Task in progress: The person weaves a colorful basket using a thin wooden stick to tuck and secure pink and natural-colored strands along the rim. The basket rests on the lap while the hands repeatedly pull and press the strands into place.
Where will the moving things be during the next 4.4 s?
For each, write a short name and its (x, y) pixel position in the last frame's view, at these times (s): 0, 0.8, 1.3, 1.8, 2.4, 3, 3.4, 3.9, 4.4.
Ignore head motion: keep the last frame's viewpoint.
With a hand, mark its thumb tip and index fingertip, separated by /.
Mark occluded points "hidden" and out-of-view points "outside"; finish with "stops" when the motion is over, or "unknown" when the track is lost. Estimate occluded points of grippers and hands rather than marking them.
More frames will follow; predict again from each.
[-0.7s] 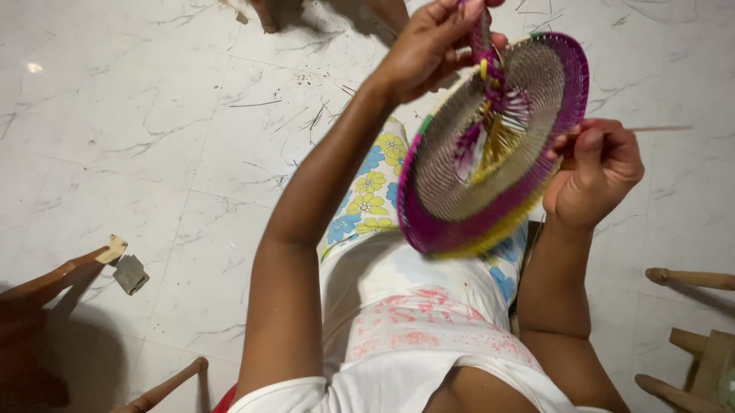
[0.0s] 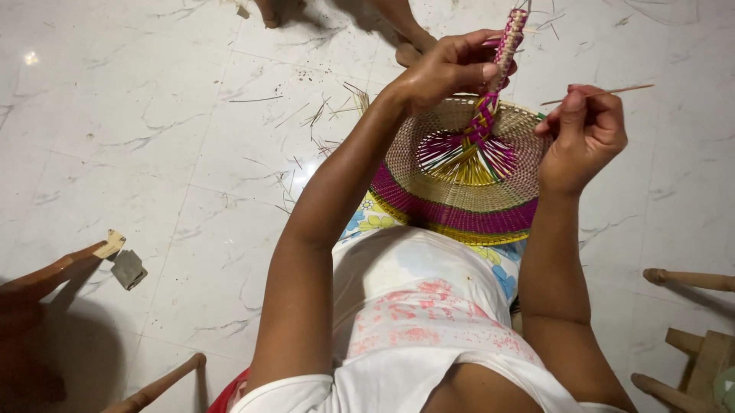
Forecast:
round woven magenta, yellow and natural fan-shaped basket with handle: (471, 158) (472, 167) (476, 169) (476, 169) (476, 170) (476, 169) (480, 168) (482, 169) (488, 168)
thin wooden stick: (597, 94) (566, 128) (558, 143) (554, 145) (553, 144) (561, 144) (561, 143) (555, 146) (559, 149)
left hand: (499, 72)/(514, 57) (497, 118)/(480, 82) (496, 110)/(490, 104) (511, 133)/(497, 93) (501, 114)/(480, 104) (485, 84)/(493, 93) (523, 119)/(505, 102) (534, 105)/(506, 76) (508, 61)/(509, 62)
right hand: (577, 91)/(572, 96) (559, 119)/(557, 112) (551, 125)/(553, 122) (550, 126)/(552, 123) (547, 126)/(551, 124) (556, 125)/(558, 121) (555, 124)/(559, 120) (552, 127)/(554, 125) (555, 133)/(557, 132)

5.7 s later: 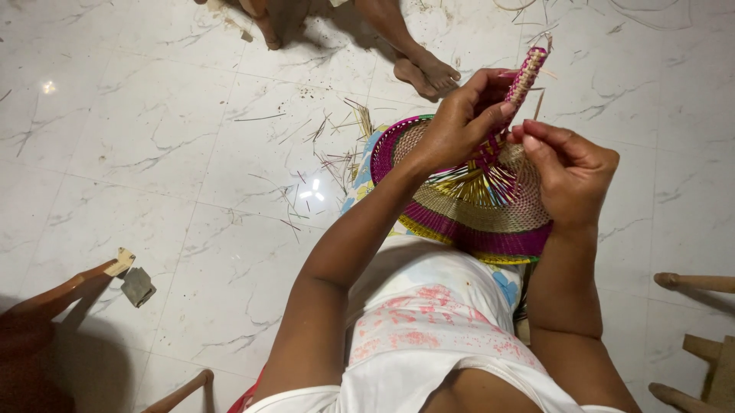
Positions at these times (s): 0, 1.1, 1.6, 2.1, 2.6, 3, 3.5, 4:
round woven magenta, yellow and natural fan-shaped basket with handle: (475, 178) (492, 157) (499, 156) (504, 168) (502, 172) stops
thin wooden stick: (534, 120) hidden (541, 109) (509, 108) (504, 114) (503, 112) stops
left hand: (511, 106)/(519, 78) (515, 67)/(503, 45) (497, 71)/(516, 54) (502, 102)/(515, 71) (483, 55)/(507, 71) (478, 60)/(501, 75) (492, 73)/(500, 82) (484, 85)/(499, 91)
right hand: (526, 136)/(528, 124) (572, 152)/(561, 151) (541, 112)/(539, 106) (509, 108)/(508, 114) (505, 111)/(504, 117) (501, 112)/(501, 115) (500, 109)/(501, 111) (501, 114)/(500, 121)

